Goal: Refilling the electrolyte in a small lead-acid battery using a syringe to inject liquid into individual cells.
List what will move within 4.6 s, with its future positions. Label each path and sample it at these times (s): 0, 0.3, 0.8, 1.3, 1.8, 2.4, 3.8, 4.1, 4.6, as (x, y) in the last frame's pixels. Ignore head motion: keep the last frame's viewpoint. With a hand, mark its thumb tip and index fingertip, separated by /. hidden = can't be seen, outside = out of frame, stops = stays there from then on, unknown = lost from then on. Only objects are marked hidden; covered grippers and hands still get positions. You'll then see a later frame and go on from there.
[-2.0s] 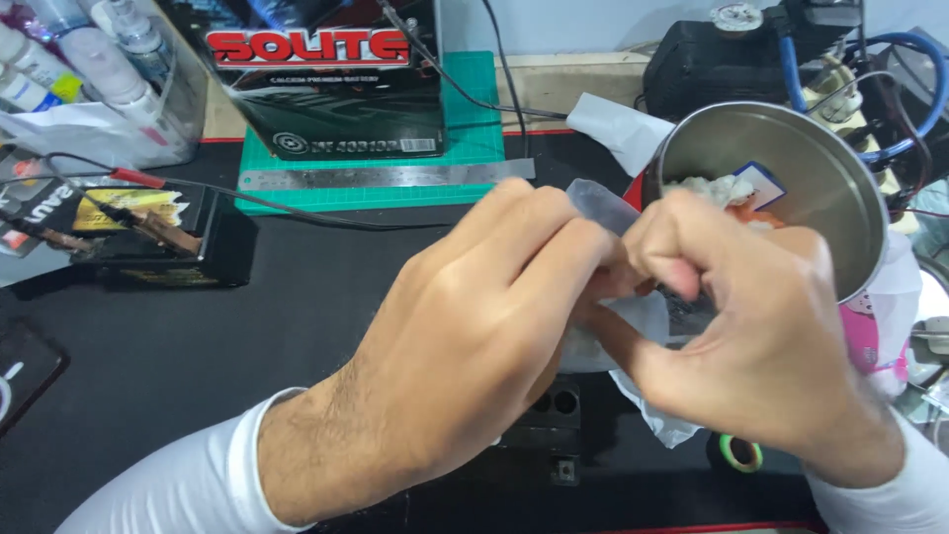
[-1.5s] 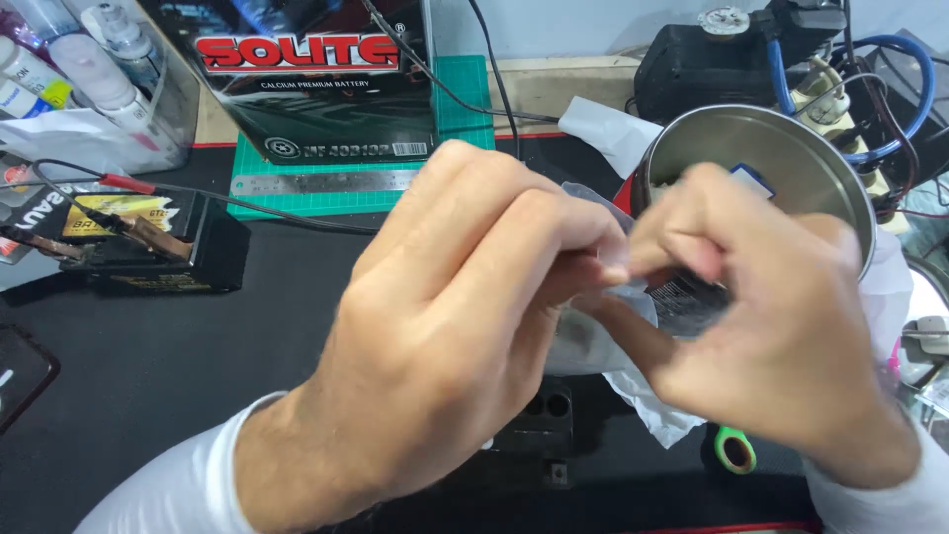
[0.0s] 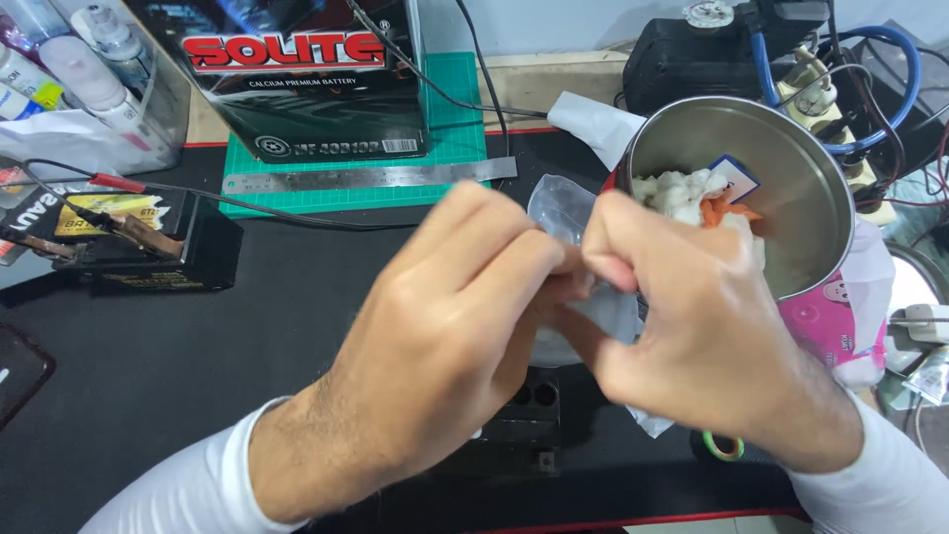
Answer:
clear plastic syringe: hidden (584, 286) (593, 282) (601, 279) (600, 265) (585, 242) (599, 244) (596, 245) (572, 224)
left hand: (553, 257)/(556, 288) (578, 261)/(578, 278) (552, 256)/(595, 280) (593, 262)/(601, 271) (520, 288)/(577, 260) (542, 256)/(567, 250) (566, 220)/(574, 239) (572, 220)/(562, 243) (568, 221)/(548, 228)
right hand: (556, 296)/(638, 297) (582, 278)/(657, 282) (571, 315)/(637, 291) (572, 291)/(636, 281) (547, 323)/(611, 239) (561, 305)/(606, 231) (556, 301)/(611, 244) (563, 297)/(616, 260) (549, 310)/(577, 207)

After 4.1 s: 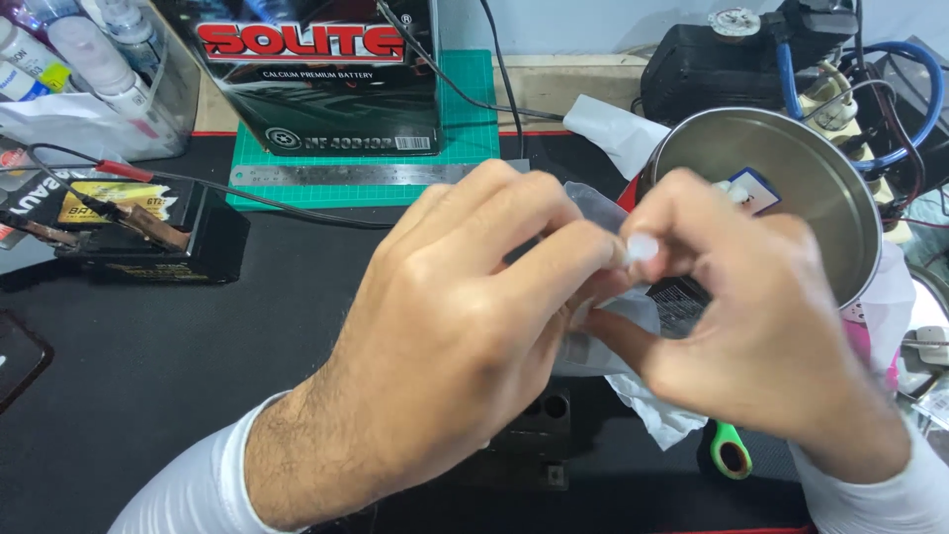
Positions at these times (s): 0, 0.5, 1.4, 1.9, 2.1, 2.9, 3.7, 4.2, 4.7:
clear plastic syringe: (624, 261) (603, 239) (622, 248) (617, 254) (611, 256) (614, 251) (617, 249) (618, 253) (624, 264)
left hand: (606, 236)/(596, 260) (608, 239)/(583, 244) (565, 248)/(609, 259) (599, 254)/(588, 264) (564, 259)/(600, 257) (550, 251)/(592, 263) (571, 246)/(596, 256) (579, 246)/(602, 258) (566, 266)/(620, 251)
right hand: (581, 310)/(641, 275) (568, 323)/(605, 220) (577, 308)/(640, 225) (552, 290)/(613, 227) (559, 311)/(612, 229) (551, 299)/(634, 241) (556, 295)/(615, 234) (558, 300)/(603, 235) (562, 306)/(595, 236)

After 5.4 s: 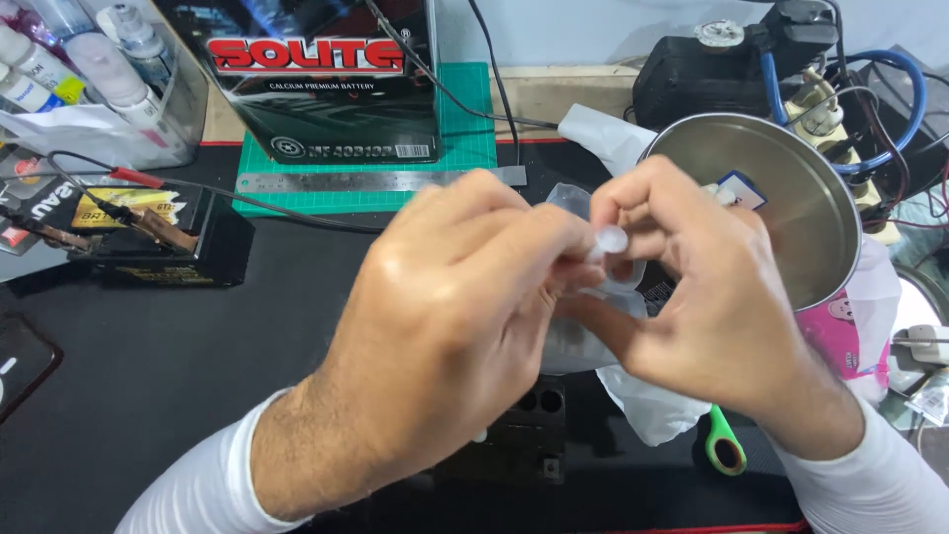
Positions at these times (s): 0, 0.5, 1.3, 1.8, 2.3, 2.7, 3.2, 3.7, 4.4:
clear plastic syringe: (596, 255) (563, 241) (574, 257) (650, 257) (766, 367) (669, 414) (655, 429) (656, 424) (642, 437)
small black battery with six open cell ports: (494, 436) (494, 436) (494, 436) (486, 458) (499, 519) stops
left hand: (567, 233)/(569, 268) (568, 238)/(551, 253) (586, 438)/(533, 236) (480, 504)/(439, 414) outside/(454, 470) outside/(454, 464) stops
right hand: (547, 295)/(597, 243) (563, 292)/(628, 191) (543, 327)/(573, 195) (643, 232)/(662, 241) (771, 350)/(750, 337) (634, 426)/(643, 426) (625, 431)/(621, 437) (639, 427)/(637, 446) (642, 441)/(686, 413)

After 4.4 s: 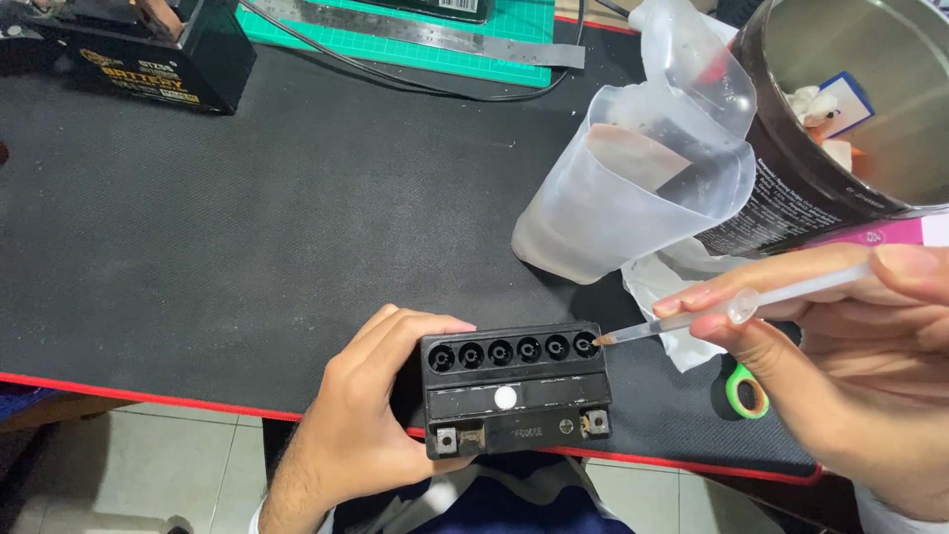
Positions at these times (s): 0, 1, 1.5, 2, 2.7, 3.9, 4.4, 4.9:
clear plastic syringe: (737, 307) (695, 328) (744, 224) (788, 131) (744, 152) hidden (784, 145) (757, 153)
small black battery with six open cell ports: (516, 392) (515, 390) (521, 392) (533, 407) stops
left hand: (484, 428)/(466, 333) (486, 428)/(465, 335) (487, 437)/(476, 334) (456, 257)/(499, 193) (882, 64)/(843, 74) (870, 100)/(816, 115) (931, 83)/(868, 79) (793, 80)/(814, 114)
right hand: (717, 327)/(845, 254) (709, 320)/(693, 331) unknown

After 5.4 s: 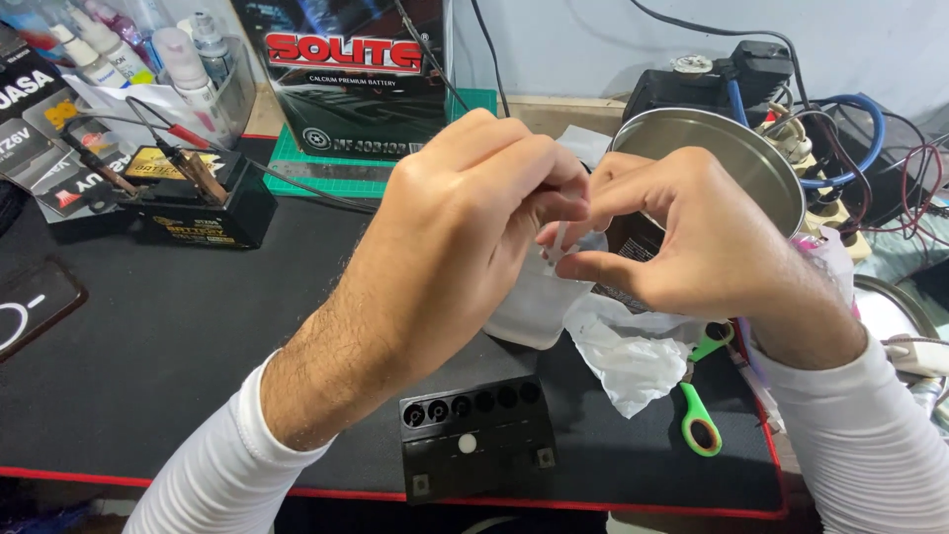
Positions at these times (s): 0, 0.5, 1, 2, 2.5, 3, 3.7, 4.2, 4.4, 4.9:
left hand: (573, 189)/(566, 203) (571, 181)/(572, 202) (583, 181)/(578, 196) (572, 186)/(569, 208) (581, 188)/(574, 215) (587, 190)/(580, 216) (528, 242)/(535, 237) (519, 240)/(548, 250) (531, 244)/(558, 241) (527, 244)/(548, 248)
right hand: (555, 277)/(550, 257) (552, 271)/(550, 241) (548, 257)/(548, 245) (522, 266)/(544, 251) (525, 273)/(563, 257) (542, 277)/(562, 247) (549, 275)/(540, 251) (546, 286)/(542, 257) stops

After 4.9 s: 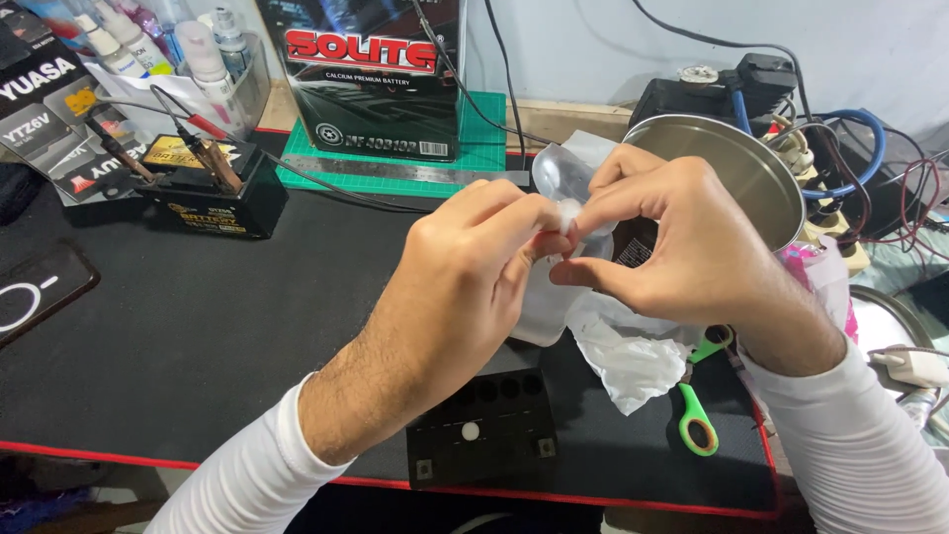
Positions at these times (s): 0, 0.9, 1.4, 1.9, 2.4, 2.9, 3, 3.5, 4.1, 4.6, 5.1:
clear plastic syringe: (564, 228) (564, 233) (561, 210) (623, 155) (658, 150) (683, 313) (651, 342) (620, 365) (611, 372) (617, 368) (621, 364)
left hand: (536, 236)/(556, 240) (554, 233)/(560, 239) (552, 179)/(558, 189) (457, 291)/(456, 161) (477, 509)/(449, 391) (465, 482)/(440, 403) (460, 484)/(438, 404) (462, 487)/(437, 404) (461, 480)/(438, 403) stops
right hand: (549, 279)/(549, 253) (550, 280)/(556, 252) (559, 254)/(568, 156) (593, 194)/(674, 19) (646, 157)/(811, 44) (641, 325)/(637, 323) (615, 352)/(616, 349) (584, 365)/(610, 381) (580, 371)/(592, 377) (589, 375)/(595, 363) (597, 372)/(618, 363)

